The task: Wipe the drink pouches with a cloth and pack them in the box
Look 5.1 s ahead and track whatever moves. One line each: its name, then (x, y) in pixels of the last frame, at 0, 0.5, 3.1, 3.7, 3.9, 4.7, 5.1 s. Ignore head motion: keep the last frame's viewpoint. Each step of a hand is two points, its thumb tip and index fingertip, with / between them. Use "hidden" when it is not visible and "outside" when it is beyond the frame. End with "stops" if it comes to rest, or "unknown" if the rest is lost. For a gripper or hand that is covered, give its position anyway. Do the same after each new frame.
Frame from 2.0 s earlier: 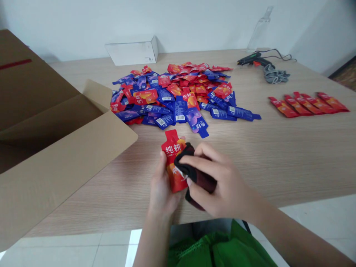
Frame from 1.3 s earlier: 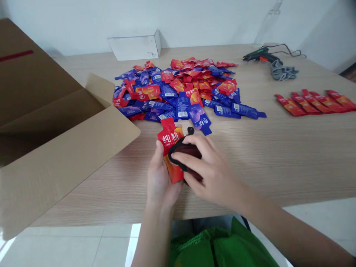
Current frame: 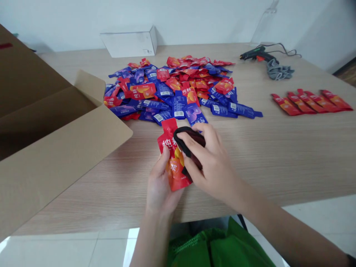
dark maroon cloth: (191, 146) (191, 149) (208, 159) (200, 159) (195, 154) (194, 143) (186, 146)
red drink pouch: (175, 156) (173, 154) (273, 143) stops
red drink pouch: (224, 86) (224, 86) (233, 67) (171, 168) (172, 170) (178, 169) (180, 177)
left hand: (169, 146)/(180, 136) (166, 144)/(177, 130) (174, 144)/(187, 142) (166, 162)/(163, 144) (169, 163)/(166, 145) (172, 156)/(178, 149) (176, 157)/(179, 148)
right hand: (189, 158)/(179, 139) (190, 164)/(178, 147) (240, 78)/(235, 69) (197, 174)/(190, 151) (193, 168)/(185, 153) (193, 149)/(185, 139) (184, 154)/(176, 144)

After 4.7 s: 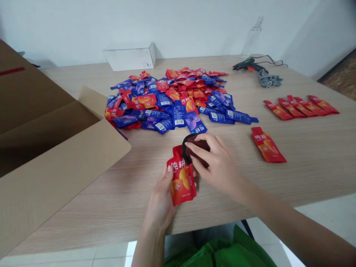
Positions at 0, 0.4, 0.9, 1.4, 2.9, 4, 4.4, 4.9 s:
dark maroon cloth: (196, 150) (188, 153) (179, 163) (175, 167) (182, 161) (191, 178) (187, 165) (215, 193)
red drink pouch: (181, 177) (184, 185) (174, 166) (170, 164) (173, 163) (172, 164) (175, 161) (169, 162)
left hand: (176, 163)/(181, 156) (179, 164)/(181, 156) (167, 158)/(173, 147) (159, 153)/(172, 146) (161, 153)/(175, 143) (169, 154)/(180, 146) (173, 151)/(182, 142) (154, 152)/(170, 143)
right hand: (195, 156)/(187, 146) (187, 161)/(178, 152) (178, 179)/(168, 161) (176, 181)/(164, 166) (185, 172)/(173, 163) (194, 183)/(182, 176) (189, 173)/(177, 165) (210, 188)/(196, 178)

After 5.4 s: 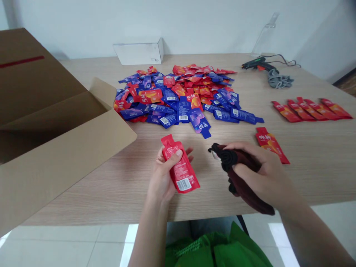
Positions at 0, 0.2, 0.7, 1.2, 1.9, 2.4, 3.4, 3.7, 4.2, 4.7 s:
dark maroon cloth: (243, 174) (212, 152) (208, 151) (193, 153) (193, 175) (194, 180) (197, 184) (187, 182) (189, 184) (191, 173)
red drink pouch: (180, 165) (186, 167) (184, 165) (178, 157) (177, 155) (176, 155) (175, 151) (173, 148) (171, 146) (163, 144)
left hand: (185, 150)/(177, 147) (193, 154)/(183, 141) (185, 153)/(182, 142) (169, 144)/(179, 137) (169, 142)/(181, 137) (165, 141)/(176, 135) (160, 140)/(169, 131) (159, 136)/(167, 127) (157, 137)/(164, 125) (151, 135)/(154, 122)
right hand: (232, 164)/(220, 150) (211, 154)/(199, 143) (207, 156)/(196, 145) (195, 164)/(183, 156) (194, 184)/(182, 181) (198, 192)/(186, 191) (201, 195)/(185, 190) (192, 188)/(176, 182) (193, 189)/(177, 184) (196, 179)/(181, 175)

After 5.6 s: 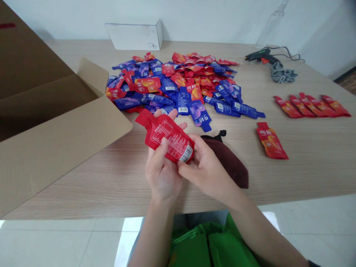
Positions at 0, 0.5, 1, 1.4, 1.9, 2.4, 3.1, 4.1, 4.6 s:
dark maroon cloth: (225, 161) (225, 161) (225, 161) (225, 161) (225, 161) (225, 161) (225, 161) (220, 156) (197, 144)
red drink pouch: (168, 138) (168, 138) (191, 129) (300, 134) (287, 139) stops
red drink pouch: (194, 91) (194, 91) (194, 91) (194, 91) (194, 91) (194, 91) (213, 69) (179, 168) (186, 170)
left hand: (163, 137)/(157, 113) (161, 135)/(158, 112) (179, 133)/(187, 113) (213, 152)/(222, 155) (212, 152)/(220, 156) (209, 160)/(217, 170) (188, 146)/(195, 147) (168, 148)/(193, 152) (179, 151)/(188, 146)
right hand: (176, 165)/(177, 142) (182, 164)/(176, 142) (206, 149)/(194, 140) (308, 138)/(292, 135) (301, 143)/(297, 132) (250, 109)/(242, 109) (217, 72)/(218, 79) (212, 148)/(202, 136) (196, 151)/(184, 140)

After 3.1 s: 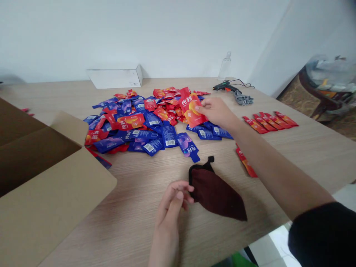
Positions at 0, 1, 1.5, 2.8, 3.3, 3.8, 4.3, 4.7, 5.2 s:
dark maroon cloth: (216, 191) (215, 188) (190, 182) (179, 199) (184, 206) (189, 210) (196, 211) (192, 211) (188, 221)
red drink pouch: (191, 108) (177, 219) (185, 218) (171, 196) (174, 196) (168, 194) (170, 195) (164, 194) (164, 193)
left hand: (182, 188)/(189, 186) (161, 195)/(187, 192) (173, 194)/(182, 184) (155, 180)/(174, 167) (159, 181)/(178, 170) (153, 179)/(172, 166) (159, 179)/(167, 165) (153, 179)/(161, 162) (154, 179)/(160, 166)
right hand: (195, 109)/(197, 114) (205, 182)/(193, 170) (191, 192)/(177, 181) (181, 217)/(163, 203) (186, 218)/(170, 211) (191, 221)/(174, 213) (199, 223)/(180, 213) (197, 221)/(177, 209) (191, 240)/(173, 226)

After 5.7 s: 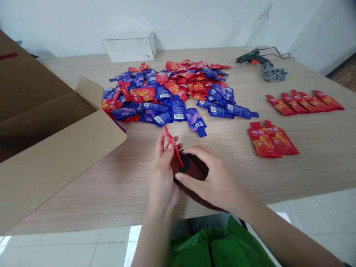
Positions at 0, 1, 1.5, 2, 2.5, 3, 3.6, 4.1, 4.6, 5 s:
dark maroon cloth: (195, 178) (194, 144) (179, 162) (180, 151) (192, 178) (196, 174) (195, 173) (200, 158) (203, 155) (203, 155)
red drink pouch: (174, 146) (179, 160) (167, 147) (177, 152) (179, 154) (178, 154) (171, 152) (177, 156) (310, 130) (290, 138)
left hand: (171, 144)/(169, 134) (171, 149)/(180, 145) (157, 138)/(176, 132) (171, 142)/(180, 140) (170, 141)/(187, 139) (167, 142)/(183, 137) (157, 140)/(172, 134) (165, 145)/(168, 131) (231, 156)/(239, 148) (218, 166)/(226, 177)
right hand: (180, 176)/(180, 156) (188, 148)/(180, 140) (177, 179)/(166, 155) (182, 161)/(169, 143) (194, 183)/(174, 174) (198, 186)/(181, 174) (196, 179)/(181, 165) (194, 156)/(188, 147) (317, 131)/(298, 126) (301, 131)/(297, 119)

